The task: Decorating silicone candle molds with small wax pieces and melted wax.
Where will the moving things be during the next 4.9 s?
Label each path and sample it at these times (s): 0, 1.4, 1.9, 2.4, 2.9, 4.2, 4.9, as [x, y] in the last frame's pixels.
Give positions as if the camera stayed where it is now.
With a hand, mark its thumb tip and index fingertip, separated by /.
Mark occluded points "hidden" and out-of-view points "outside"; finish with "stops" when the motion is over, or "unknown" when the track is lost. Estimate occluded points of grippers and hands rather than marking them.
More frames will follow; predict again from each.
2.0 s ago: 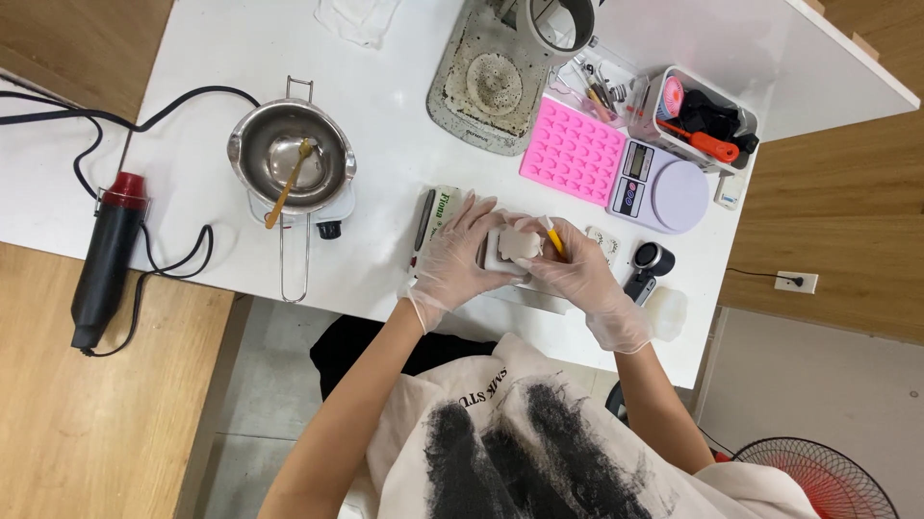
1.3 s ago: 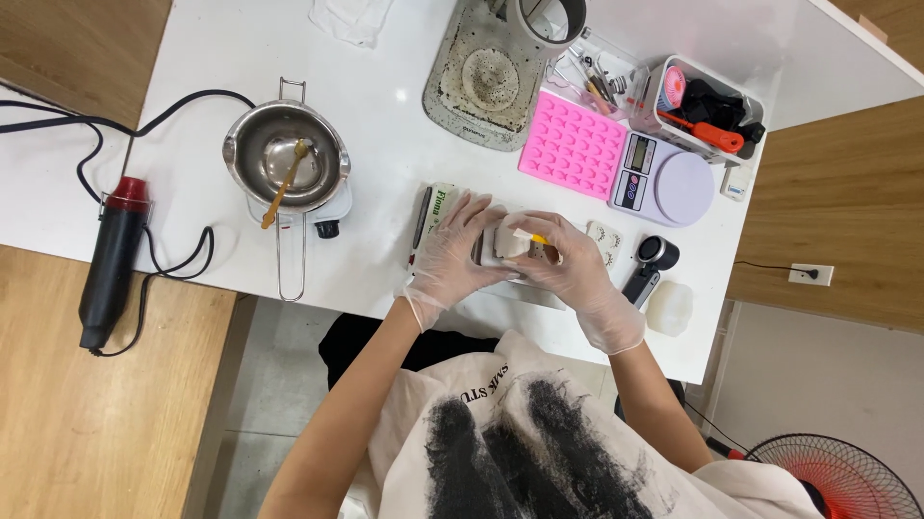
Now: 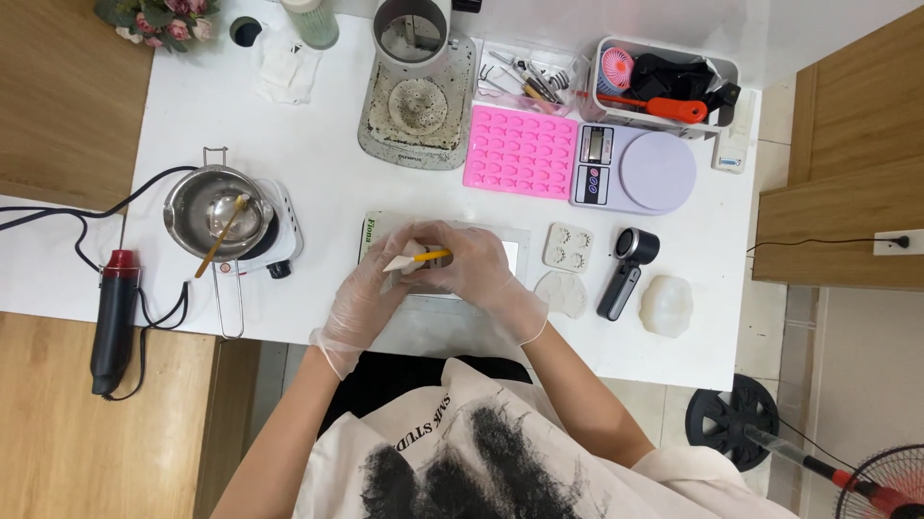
yellow craft knife: [422, 258] [488, 237] [544, 233] [548, 251] hidden hidden hidden
white wax figurine: [410, 255] [401, 250] [400, 250] [408, 250] [401, 252] [448, 233] [462, 242]
left hand: [411, 283]/[409, 225] [417, 263]/[390, 229] [414, 267]/[391, 221] [408, 266]/[412, 212] [414, 271]/[416, 213] [431, 288]/[424, 206] [460, 280]/[401, 223]
right hand: [412, 275]/[416, 232] [460, 275]/[487, 199] [542, 240]/[547, 232] [535, 261]/[547, 253] [454, 260]/[451, 200] [438, 245]/[454, 225] [459, 232]/[463, 225]

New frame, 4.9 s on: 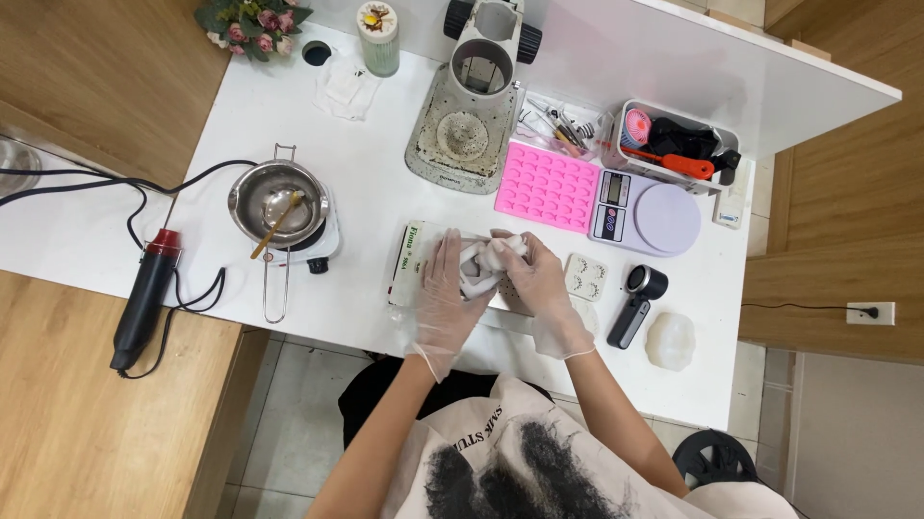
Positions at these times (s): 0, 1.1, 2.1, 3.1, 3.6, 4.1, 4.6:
white wax figurine: [500, 254] [498, 249] [523, 264] [512, 278] [518, 281] [514, 285] [479, 257]
left hand: [494, 290]/[448, 229] [490, 291]/[469, 218] [474, 293]/[467, 223] [488, 294]/[443, 230] [480, 317]/[466, 236] [491, 300]/[451, 234] [488, 301]/[450, 239]
right hand: [501, 244]/[500, 239] [510, 230]/[513, 240] [546, 242]/[527, 251] [538, 260]/[516, 272] [543, 260]/[522, 273] [538, 267]/[518, 277] [485, 240]/[495, 250]

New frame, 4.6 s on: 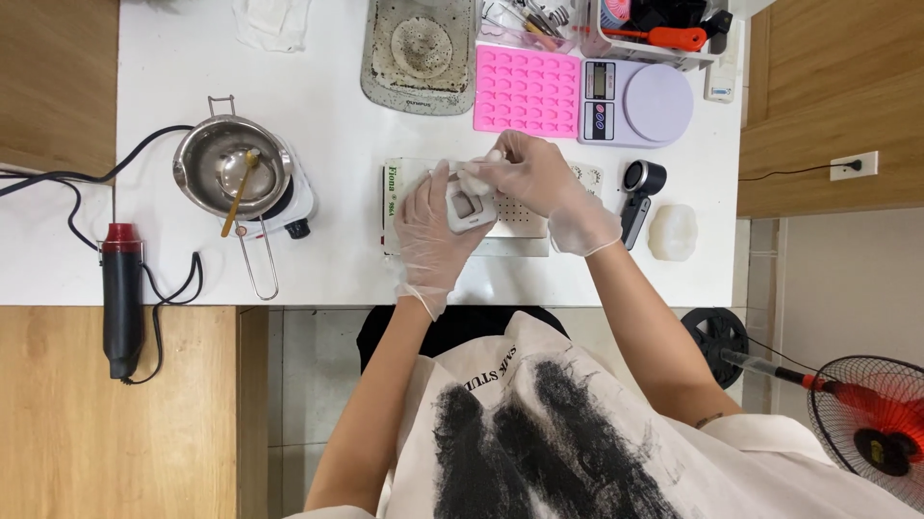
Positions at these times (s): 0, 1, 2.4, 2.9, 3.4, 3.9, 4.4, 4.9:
white wax figurine: [478, 176] [462, 171] stops
white square silicone mold: [469, 205] [446, 203] [441, 197] stops
left hand: [493, 223]/[441, 162] [479, 217]/[427, 150] [376, 208]/[328, 177] [231, 210]/[233, 248] [217, 223]/[220, 244] [213, 213]/[214, 248] [199, 226]/[192, 261] [253, 241]/[284, 246]
right hand: [482, 155]/[493, 165] [451, 183]/[475, 168] [451, 172]/[469, 175] [448, 174]/[468, 173] [445, 172]/[474, 175] [443, 171]/[468, 175] [447, 170]/[474, 173] [452, 172]/[484, 173]

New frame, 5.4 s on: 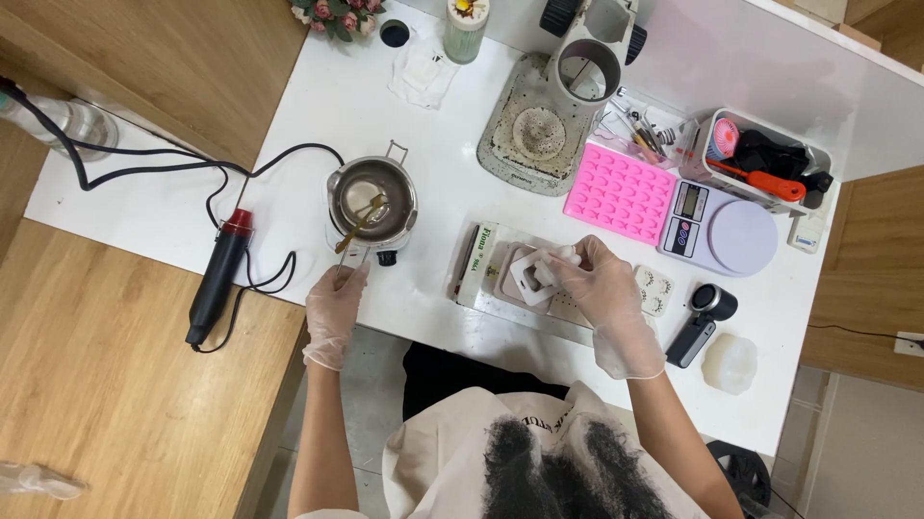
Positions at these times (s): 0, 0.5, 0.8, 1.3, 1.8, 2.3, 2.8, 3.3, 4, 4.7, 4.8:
long gold spoon: [360, 223] [360, 223] [360, 223] [360, 223] [373, 232] [385, 220] [424, 204] [420, 186] [406, 191] stops
white wax figurine: [557, 264] [559, 261] [575, 265] [537, 279] [552, 273] stops
left hand: [365, 267]/[362, 283] [358, 260]/[361, 279] [357, 257]/[357, 262] [356, 268]/[357, 270] [382, 304]/[378, 296] [398, 269]/[401, 266] [380, 267]/[396, 268] [388, 271]/[406, 272] [387, 268]/[405, 266] [332, 251]/[372, 266] [354, 252]/[380, 268]
right hand: [551, 261]/[572, 271] [558, 257]/[576, 266] [594, 240]/[591, 251] [542, 259]/[552, 246] [362, 283]/[336, 240] [356, 241]/[351, 227] [420, 175]/[415, 184] [403, 159]/[401, 172] [382, 174]/[381, 179] [374, 179]/[374, 180] [372, 177]/[373, 177]

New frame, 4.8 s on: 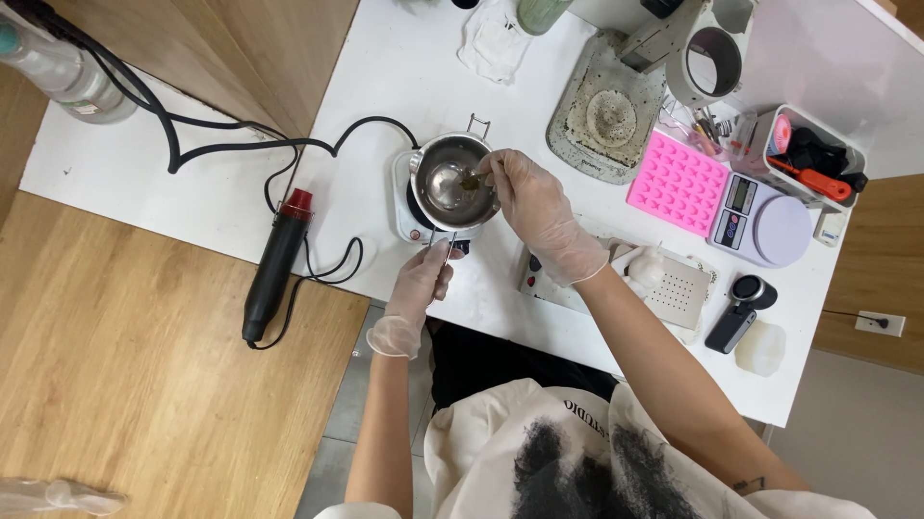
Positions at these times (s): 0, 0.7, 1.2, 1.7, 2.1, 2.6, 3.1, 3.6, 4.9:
steel melting pot with wire handle: [458, 182] [452, 175] [539, 137] [714, 94] [739, 53] [735, 66] stops
long gold spoon: [488, 176] [486, 171] [568, 146] [706, 131] [727, 111] [711, 112] [720, 115] [723, 107] [737, 119]
left hand: [445, 244]/[464, 260] [452, 242]/[450, 258] [511, 212]/[494, 230] [675, 146]/[642, 164] [709, 98]/[676, 106] [693, 98]/[659, 93] [694, 95]/[665, 74] [694, 98]/[676, 63] [683, 89]/[676, 57]
right hand: [493, 168]/[490, 166] [495, 166]/[488, 169] [624, 140]/[608, 134] [810, 129]/[785, 124] [840, 106]/[805, 103] [822, 111]/[792, 102] [830, 116]/[806, 105] [835, 111]/[810, 99] [847, 110]/[818, 104]

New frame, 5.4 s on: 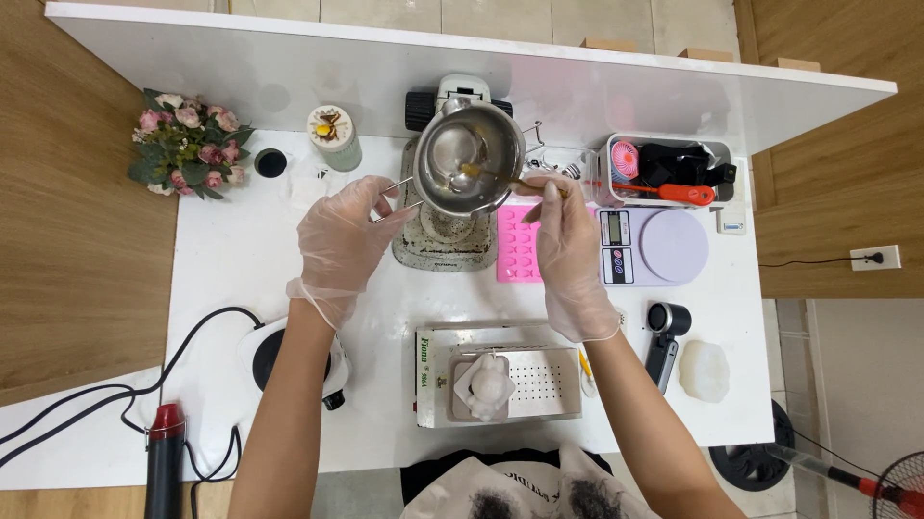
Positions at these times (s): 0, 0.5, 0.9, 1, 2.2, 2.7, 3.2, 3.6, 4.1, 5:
long gold spoon: [508, 179] [500, 187] [503, 185] [503, 189] [516, 179] [495, 194] [529, 180] [543, 162] [563, 215] [570, 261]
left hand: [411, 213]/[388, 193] [412, 212]/[389, 194] [411, 211]/[388, 190] [413, 213]/[392, 191] [412, 212]/[390, 192] [411, 211]/[391, 191] [420, 206]/[402, 173] [449, 317]/[430, 289] [516, 387]/[489, 341] [468, 394]/[446, 363]
right hand: [551, 185]/[533, 178] [539, 190]/[521, 185] [543, 191]/[526, 187] [537, 195]/[522, 189] [553, 186]/[537, 180] [548, 190]/[528, 193] [595, 171]/[570, 176] [617, 149]/[588, 156] [642, 183]/[611, 197] [640, 232]/[613, 243]

